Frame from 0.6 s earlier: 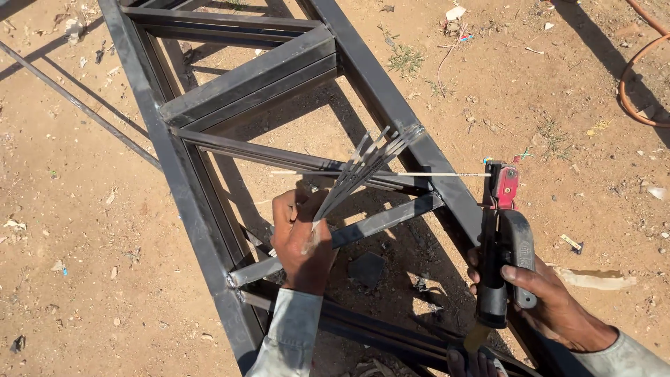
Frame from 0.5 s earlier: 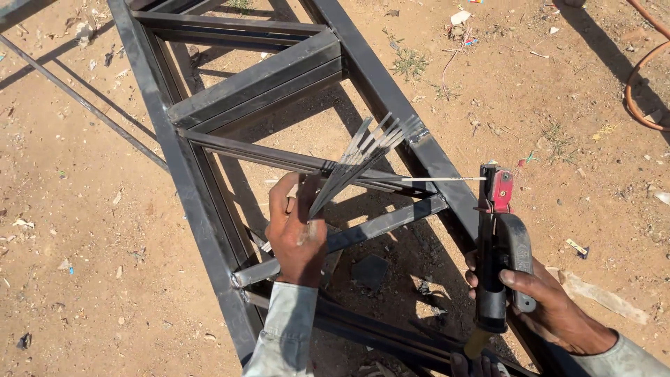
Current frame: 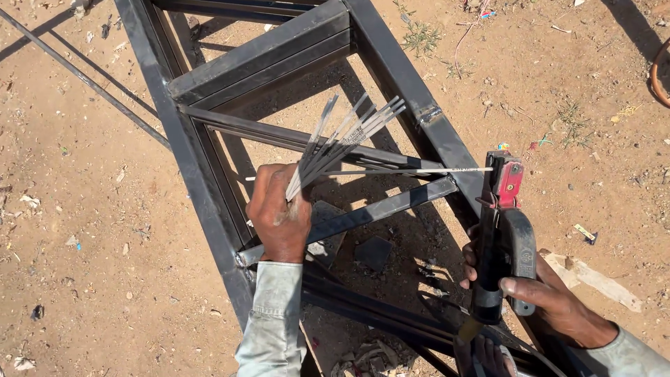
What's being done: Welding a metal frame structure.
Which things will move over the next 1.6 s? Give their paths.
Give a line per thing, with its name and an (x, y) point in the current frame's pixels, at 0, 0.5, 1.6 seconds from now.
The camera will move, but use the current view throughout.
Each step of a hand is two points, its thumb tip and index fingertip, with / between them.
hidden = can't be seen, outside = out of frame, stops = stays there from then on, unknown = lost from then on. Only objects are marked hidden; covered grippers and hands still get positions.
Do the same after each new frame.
red and black electrode holder: (500, 232) (503, 245) (470, 328)
bundle of welding rods: (330, 152) (261, 150) (408, 293)
single welding electrode: (372, 172) (396, 183) (411, 238)
left hand: (302, 182)/(299, 165) (309, 183)/(304, 172) (445, 325)/(443, 323)
right hand: (504, 285)/(473, 235) (496, 310)/(484, 248) (466, 343)/(471, 306)

